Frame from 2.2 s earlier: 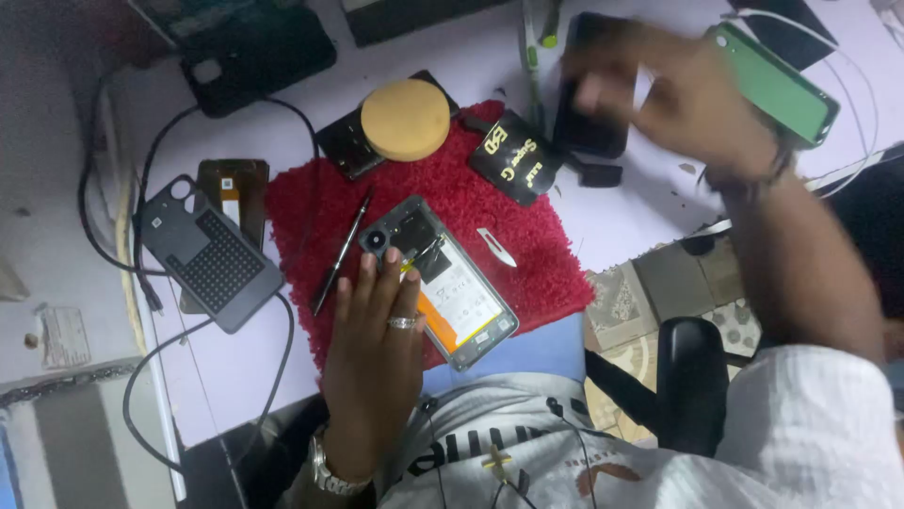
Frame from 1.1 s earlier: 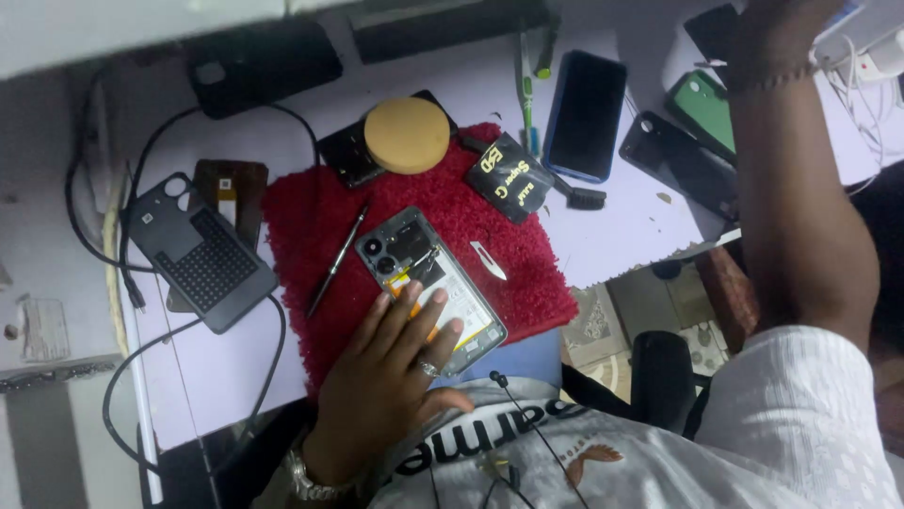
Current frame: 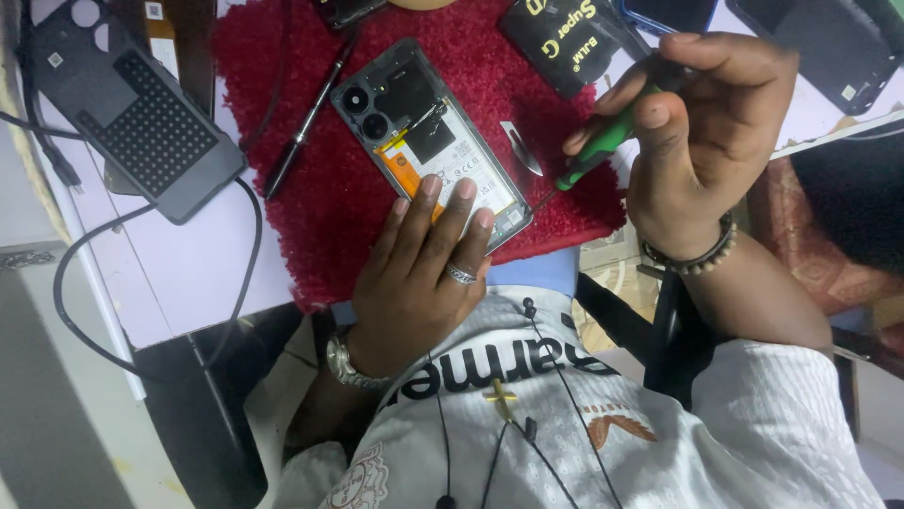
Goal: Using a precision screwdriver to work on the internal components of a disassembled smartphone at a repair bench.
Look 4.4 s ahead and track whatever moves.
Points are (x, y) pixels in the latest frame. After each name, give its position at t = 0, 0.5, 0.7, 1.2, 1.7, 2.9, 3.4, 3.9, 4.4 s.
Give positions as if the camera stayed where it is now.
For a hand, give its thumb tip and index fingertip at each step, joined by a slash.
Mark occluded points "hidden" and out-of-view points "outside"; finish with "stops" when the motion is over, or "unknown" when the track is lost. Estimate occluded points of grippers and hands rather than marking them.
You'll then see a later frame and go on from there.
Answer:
green precision screwdriver: (602, 144) (607, 201) (601, 219) (582, 225) (605, 219) (613, 195) (609, 215) (596, 217) (632, 214)
left hand: (484, 241)/(491, 212) (486, 245)/(490, 213) (488, 247)/(492, 212) (488, 249)/(491, 216) (489, 251)/(490, 213) (403, 232)/(398, 206) (408, 214)/(422, 180) (411, 210)/(419, 178) (406, 212)/(415, 175)
right hand: (660, 107)/(683, 58) (620, 205)/(613, 174) (573, 255)/(615, 214) (541, 278)/(588, 209) (608, 242)/(574, 191) (584, 219)/(605, 166) (588, 246)/(617, 194) (601, 219)/(601, 214) (622, 205)/(621, 205)

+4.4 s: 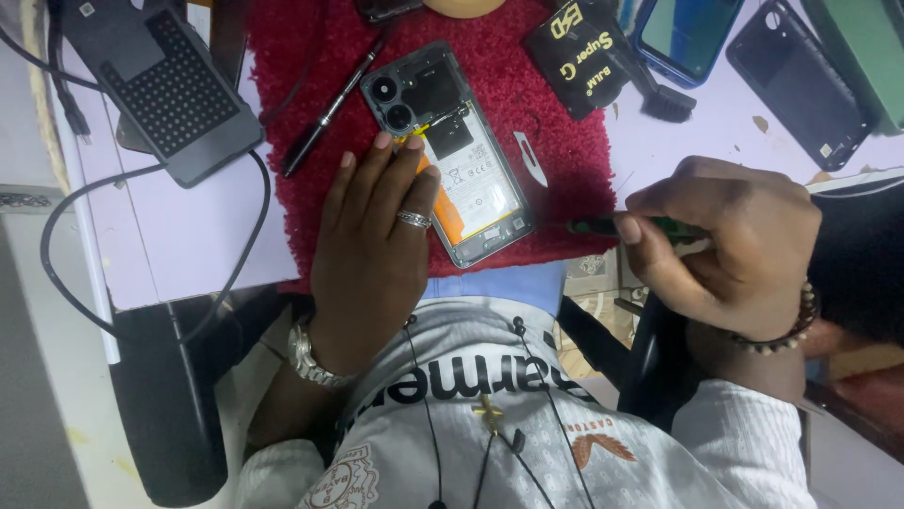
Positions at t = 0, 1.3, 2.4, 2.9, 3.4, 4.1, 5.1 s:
green precision screwdriver: (636, 226) hidden (596, 194) (605, 205) (606, 203) (609, 216) (628, 203)
left hand: (419, 204)/(432, 171) (424, 208)/(435, 174) (454, 259)/(457, 216) (489, 255)/(482, 210) stops
right hand: (629, 215)/(625, 218) (531, 254)/(544, 240) (582, 180)/(553, 163) (648, 199)/(656, 193) (622, 201)/(705, 191) (613, 232)/(670, 216) (651, 212)/(722, 179)

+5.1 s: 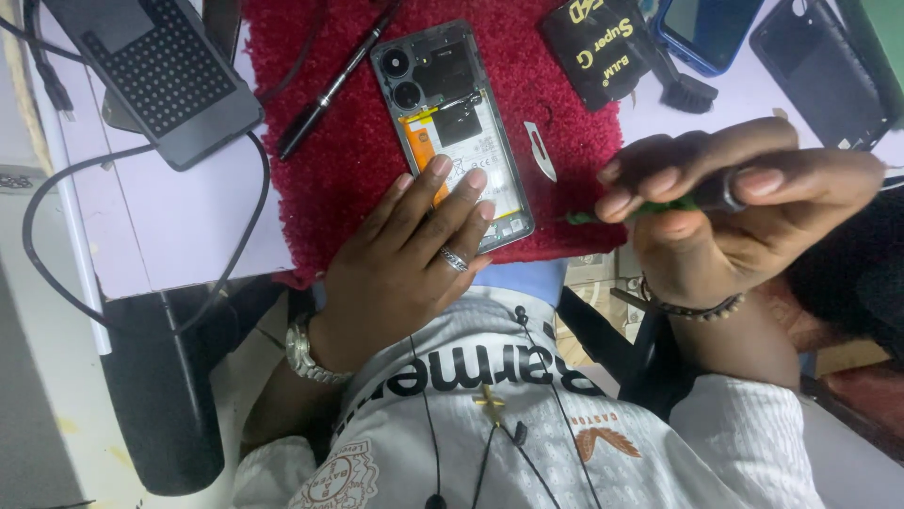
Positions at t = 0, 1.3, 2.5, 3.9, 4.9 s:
green precision screwdriver: (653, 206) (629, 138) (618, 222) (580, 224) (594, 199)
right hand: (677, 217)/(759, 185) (604, 139)/(586, 124) (592, 238)/(633, 210) (555, 261)/(566, 198) (567, 246)/(574, 167)

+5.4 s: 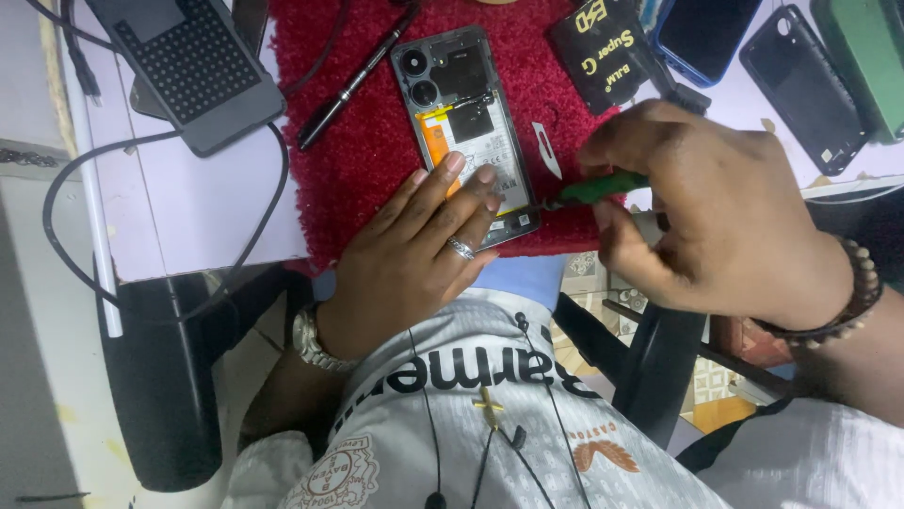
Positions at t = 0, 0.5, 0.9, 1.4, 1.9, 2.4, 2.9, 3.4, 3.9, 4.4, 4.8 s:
green precision screwdriver: (610, 184) (627, 188) (647, 140) (717, 145) (617, 198) (591, 196) (578, 229) (596, 221) (613, 213) (631, 205) (633, 199)
left hand: (501, 249)/(495, 202) (502, 250)/(498, 200) (516, 257)/(499, 200) (553, 170)/(551, 198) (506, 266)/(505, 197) (514, 257)/(497, 198) (510, 247)/(490, 200) (491, 270)/(463, 250) (478, 262)/(489, 210) (478, 232)/(502, 191) (484, 237)/(502, 197)
right hand: (603, 205)/(594, 165) (625, 201)/(640, 174) (699, 125)/(718, 119) (790, 124)/(814, 117) (656, 194)/(649, 204) (623, 188)/(619, 206) (555, 267)/(590, 237) (550, 255)/(577, 243) (573, 255)/(578, 252) (589, 197)/(595, 206) (605, 190)/(611, 204)

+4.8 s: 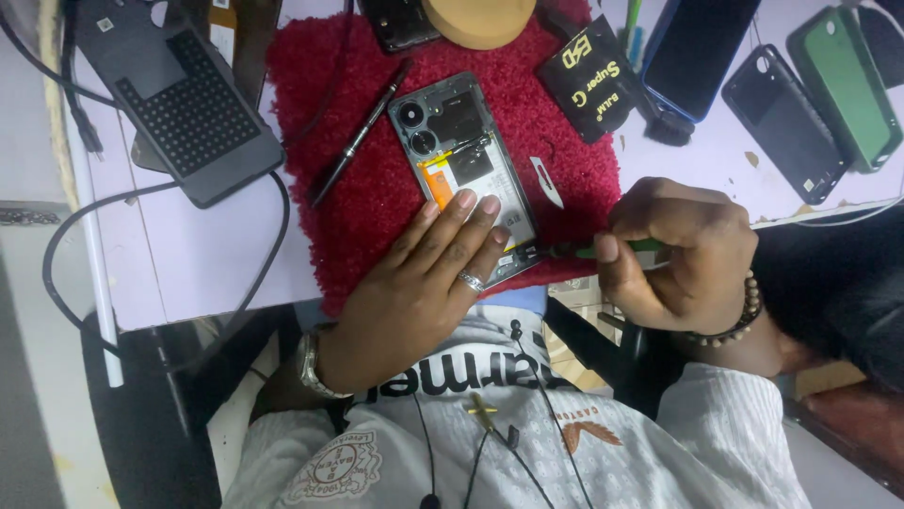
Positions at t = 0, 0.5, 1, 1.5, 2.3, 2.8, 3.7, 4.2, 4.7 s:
green precision screwdriver: (627, 246) (620, 248) (585, 263) (583, 263) (581, 264) (597, 253) (577, 262) (573, 263) (608, 256)
left hand: (487, 276)/(503, 236) (486, 278)/(503, 237) (484, 280)/(505, 237) (483, 282)/(508, 236) (483, 277)/(502, 241) (488, 280)/(507, 236) (506, 313)/(501, 239) stops
right hand: (601, 240)/(607, 248) (594, 245)/(605, 243) (583, 284)/(571, 251) (544, 288)/(574, 278) (563, 304)/(581, 257) (569, 286)/(568, 206) (576, 274)/(571, 245) (574, 272)/(587, 257) (594, 267)/(586, 227)

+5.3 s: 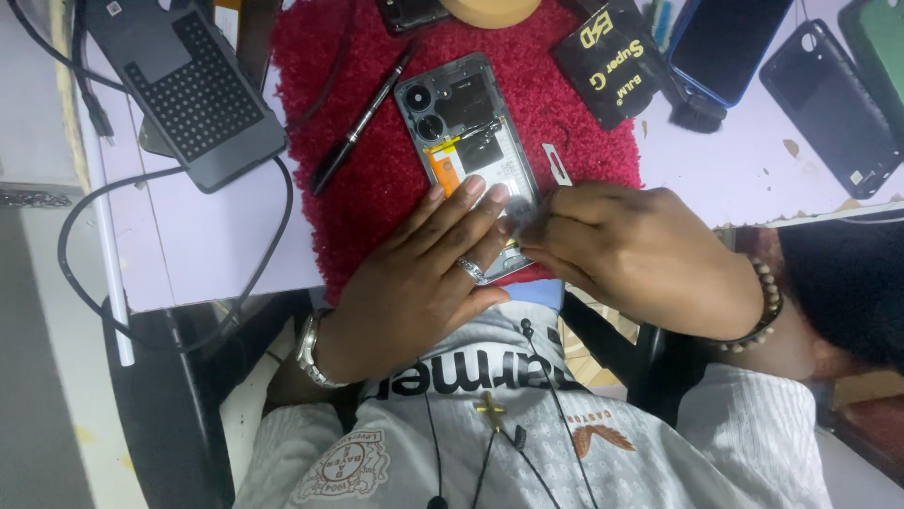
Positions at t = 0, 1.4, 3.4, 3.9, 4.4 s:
green precision screwdriver: hidden (623, 176) (591, 155) stops
left hand: (509, 302)/(507, 228) (509, 302)/(508, 227) (510, 276)/(511, 214) stops
right hand: (529, 260)/(544, 246) (604, 182)/(590, 163) outside unknown

